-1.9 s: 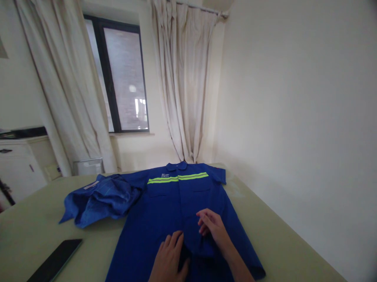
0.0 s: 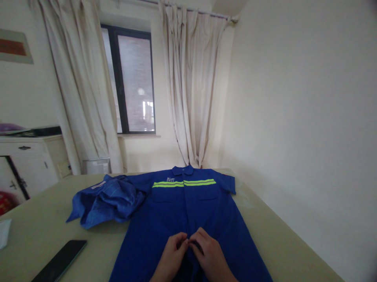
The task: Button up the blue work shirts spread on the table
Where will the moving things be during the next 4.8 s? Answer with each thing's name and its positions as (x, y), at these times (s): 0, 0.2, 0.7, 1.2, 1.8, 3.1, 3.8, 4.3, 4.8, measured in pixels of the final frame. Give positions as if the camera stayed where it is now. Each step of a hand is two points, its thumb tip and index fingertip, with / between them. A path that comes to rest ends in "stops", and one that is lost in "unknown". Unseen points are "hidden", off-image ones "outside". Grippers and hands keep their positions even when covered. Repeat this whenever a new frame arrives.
short-sleeved blue work shirt with reflective chest stripe: (187, 221) (186, 221) (187, 224) (187, 225) (187, 238) (191, 236) (192, 245) (191, 247) (195, 250)
left hand: (189, 237)/(187, 236) (188, 237)/(187, 235) (188, 237)/(190, 239) (186, 242)/(192, 237) outside/(191, 271) (190, 245)/(193, 228) (187, 234)/(188, 236) (188, 230)/(192, 236) (193, 253)/(197, 234)
right hand: (191, 243)/(188, 244) (192, 247)/(188, 245) (194, 242)/(191, 244) (198, 241)/(192, 230) (193, 245)/(190, 242) (202, 230)/(195, 224) (196, 238)/(191, 241) (195, 233)/(193, 240) (203, 231)/(195, 228)

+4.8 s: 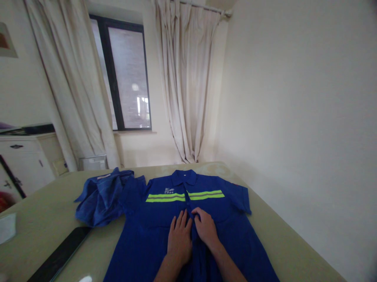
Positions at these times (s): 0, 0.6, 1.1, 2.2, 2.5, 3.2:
left hand: (189, 234)/(192, 219) (182, 216)/(184, 216) (182, 214)/(188, 215) (182, 210)/(184, 211) stops
right hand: (197, 215)/(191, 213) (191, 216)/(187, 218) (191, 215)/(190, 218) (188, 212)/(185, 211) stops

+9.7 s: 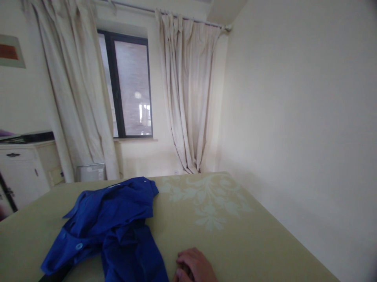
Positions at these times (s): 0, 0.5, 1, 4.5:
long-sleeved blue work shirt with large buttons: (115, 223) (115, 223) (115, 223) (213, 260)
right hand: (180, 276)/(175, 265) (180, 274)/(175, 263) (180, 273)/(176, 265) (276, 194)/(265, 187)

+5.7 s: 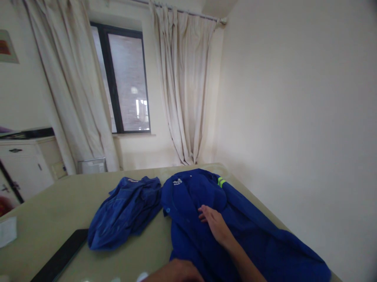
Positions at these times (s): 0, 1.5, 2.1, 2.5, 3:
left hand: (197, 275)/(200, 279) (167, 205)/(166, 204) (160, 197)/(161, 196) (152, 200)/(154, 204) (134, 196)/(135, 195)
right hand: (203, 209)/(198, 214) (253, 233)/(252, 238) (254, 240)/(249, 237) (254, 235)/(252, 239) (247, 232)/(246, 239)

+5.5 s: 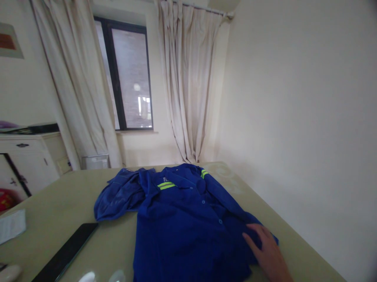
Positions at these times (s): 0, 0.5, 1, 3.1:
long-sleeved blue work shirt with large buttons: (191, 223) (191, 223) (189, 226) (184, 220)
right hand: (245, 233)/(246, 226) (267, 214)/(266, 216) (238, 223)/(234, 214) (206, 247)/(201, 237)

